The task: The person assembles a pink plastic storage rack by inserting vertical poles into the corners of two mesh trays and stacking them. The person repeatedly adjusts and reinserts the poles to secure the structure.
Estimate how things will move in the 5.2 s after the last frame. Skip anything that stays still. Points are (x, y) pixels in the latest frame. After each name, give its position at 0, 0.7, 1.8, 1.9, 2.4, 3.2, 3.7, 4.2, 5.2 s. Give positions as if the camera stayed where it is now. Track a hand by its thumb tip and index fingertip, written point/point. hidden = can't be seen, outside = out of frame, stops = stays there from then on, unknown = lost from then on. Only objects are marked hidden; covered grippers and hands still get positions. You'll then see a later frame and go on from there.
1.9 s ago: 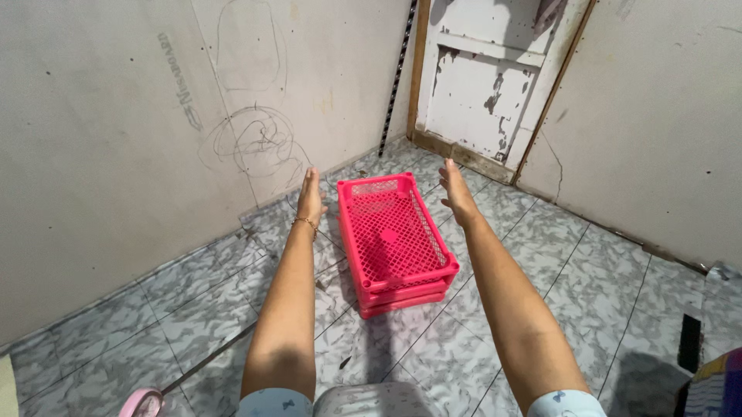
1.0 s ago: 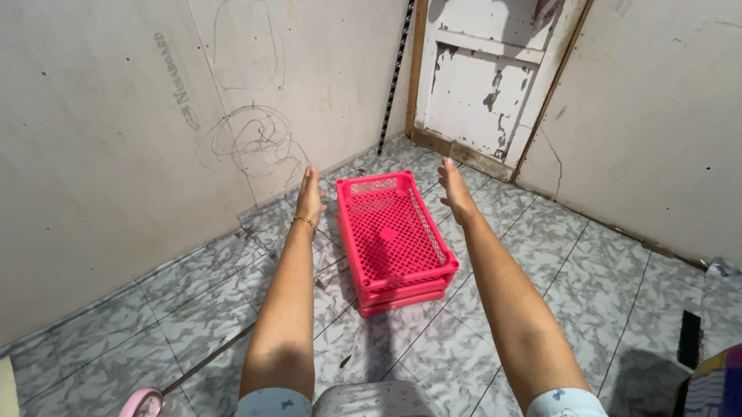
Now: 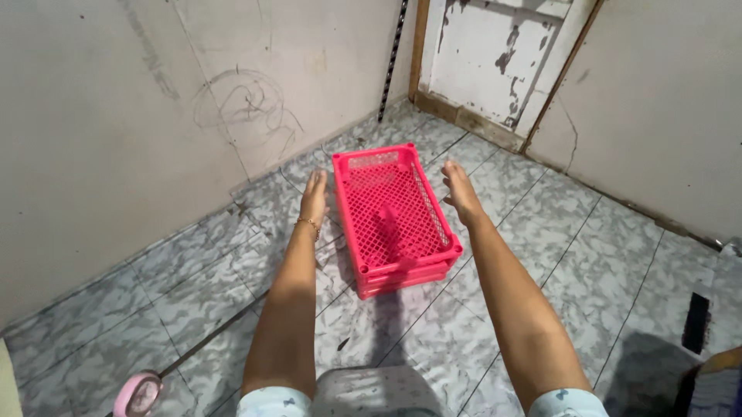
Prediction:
pink mesh tray: (390, 210) (380, 202) (377, 193) (374, 187) (308, 197) (280, 253) (287, 264) stops
left hand: (323, 173)/(315, 171) (348, 228)/(346, 220) (347, 247)/(338, 231) (344, 243)/(333, 227) (277, 265)/(264, 250) (246, 309)/(232, 296) (255, 313)/(243, 301) (265, 318)/(257, 309) (353, 308)/(342, 290)
right hand: (450, 164)/(448, 162) (432, 207)/(437, 202) (436, 227)/(438, 218) (434, 225)/(435, 216) (378, 232)/(382, 217) (341, 281)/(346, 269) (341, 287)/(348, 276) (344, 309)/(343, 293) (413, 243)/(408, 234)

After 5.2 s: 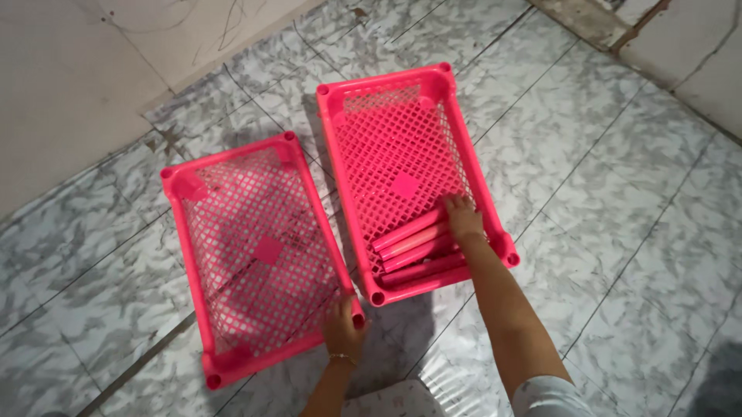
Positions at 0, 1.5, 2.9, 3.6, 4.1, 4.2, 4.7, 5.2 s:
pink mesh tray: (267, 250) (249, 294) (252, 319) stops
pink plastic pole: (415, 227) (325, 319) (320, 325) (328, 316) stops
left hand: (369, 322)/(352, 297) (351, 346)/(334, 339) (351, 356)/(331, 350) (355, 357)/(333, 349) stops
right hand: (452, 214)/(445, 197) (322, 299)/(301, 262) (307, 310)/(298, 270) (306, 300)/(304, 266) (316, 305)/(305, 270) (311, 302)/(307, 269) (310, 309)/(306, 273) (312, 310)/(303, 267)

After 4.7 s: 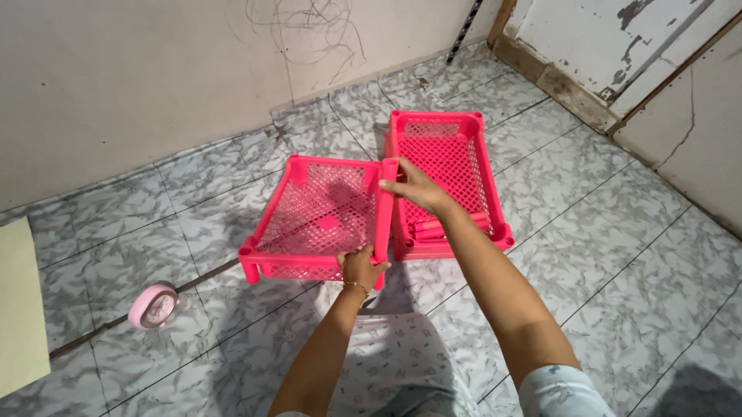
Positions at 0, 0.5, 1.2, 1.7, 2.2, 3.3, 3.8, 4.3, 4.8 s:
pink mesh tray: (327, 219) (327, 219) (328, 219) (328, 220) (327, 219) (327, 218) (325, 213) (331, 209) (340, 198)
pink plastic pole: (385, 211) (386, 210) (385, 210) (385, 210) (386, 211) (382, 207) (390, 197) (406, 175) (405, 141)
left hand: (390, 265)/(376, 257) (391, 264)/(377, 255) (391, 265)/(378, 256) (391, 264)/(379, 254) (392, 264)/(378, 256) (391, 259)/(377, 250) (377, 256)/(368, 240) (291, 250)/(268, 239) (297, 241)/(279, 234)
right hand: (383, 185)/(383, 168) (385, 185)/(381, 167) (380, 190)/(380, 167) (383, 196)/(376, 176) (381, 200)/(383, 182) (379, 197)/(383, 180) (376, 237)/(379, 236) (399, 215)/(400, 219) (463, 214)/(459, 218)

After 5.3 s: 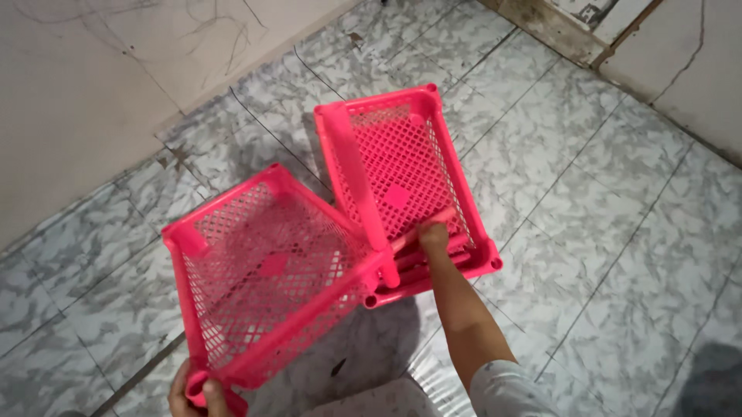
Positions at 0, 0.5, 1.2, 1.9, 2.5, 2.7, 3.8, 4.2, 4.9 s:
pink mesh tray: (272, 269) (274, 262) (268, 309) (274, 304) (273, 311) stops
pink plastic pole: (356, 176) (387, 177) (398, 199) (409, 205) (413, 214) stops
lighter pink plastic pole: (422, 229) (448, 204) (268, 351) (241, 369) (243, 378) (248, 370) (249, 365) (239, 382) (238, 377)
left hand: (209, 379)/(188, 369) (239, 353)/(215, 335) (311, 352)/(288, 335) (314, 342)/(306, 332) stops
right hand: (415, 220)/(426, 228) (448, 196)/(447, 194) (295, 276)/(291, 253) (255, 311)/(265, 280) (261, 319)/(256, 286) (259, 316)/(261, 280) (267, 310)/(265, 280) (263, 318)/(256, 288) (253, 321)/(260, 279)

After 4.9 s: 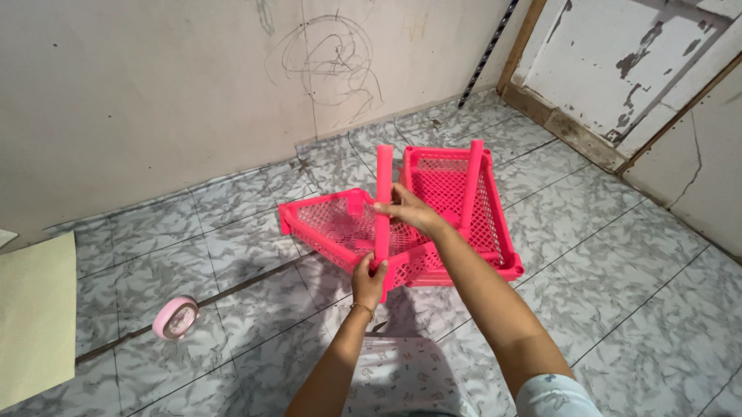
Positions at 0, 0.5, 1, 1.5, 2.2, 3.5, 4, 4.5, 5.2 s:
lighter pink plastic pole: (383, 205) (383, 205) (383, 205) (385, 204) (385, 204) (386, 203) (384, 204) (381, 204) (313, 196)
left hand: (386, 262)/(379, 256) (386, 262)/(378, 256) (386, 263)/(380, 255) (387, 262)/(381, 254) (387, 262)/(380, 255) (387, 262)/(380, 255) (387, 262)/(380, 254) (388, 262)/(377, 254) (325, 261)/(320, 252)
right hand: (378, 205)/(382, 191) (380, 206)/(377, 197) (379, 210)/(375, 195) (376, 209)/(377, 197) (381, 211)/(378, 203) (379, 209)/(376, 198) (379, 214)/(380, 207) (374, 214)/(378, 205) (487, 224)/(473, 235)

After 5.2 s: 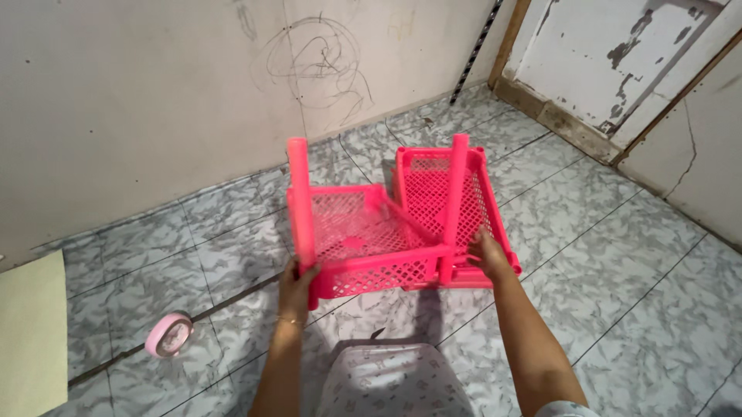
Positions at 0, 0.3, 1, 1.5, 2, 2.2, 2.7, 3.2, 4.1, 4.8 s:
pink mesh tray: (357, 240) (368, 229) (419, 183) (411, 191) (401, 225) (388, 229) (357, 245) (353, 250) (352, 239) (343, 257)
pink plastic pole: (454, 191) (486, 225) (332, 208) (261, 228) (245, 174) (240, 169) (270, 171) (291, 171) (297, 156) (297, 170)
lighter pink plastic pole: (301, 203) (291, 199) (294, 97) (276, 95) (338, 83) (338, 92) (357, 135) (371, 153) (373, 145) (379, 164)
pink plastic pole: hidden hidden hidden hidden hidden hidden (463, 249) (463, 249) (457, 251) (434, 213)
left hand: (317, 268)/(312, 259) (299, 265)/(298, 251) (370, 279)/(365, 274) (367, 235)/(370, 236) (326, 237)/(329, 239) (319, 237)/(315, 240) (410, 280)/(403, 262) (389, 285)/(388, 277) (399, 290)/(391, 278) (399, 303)/(388, 291)
right hand: (481, 222)/(468, 233) (449, 219)/(430, 239) (417, 223)/(413, 225) (413, 264)/(405, 257) (529, 232)/(488, 244) (499, 244)/(470, 252) (397, 271)/(388, 270) (379, 306)/(379, 300) (463, 244)/(465, 246) (442, 209)/(447, 193)

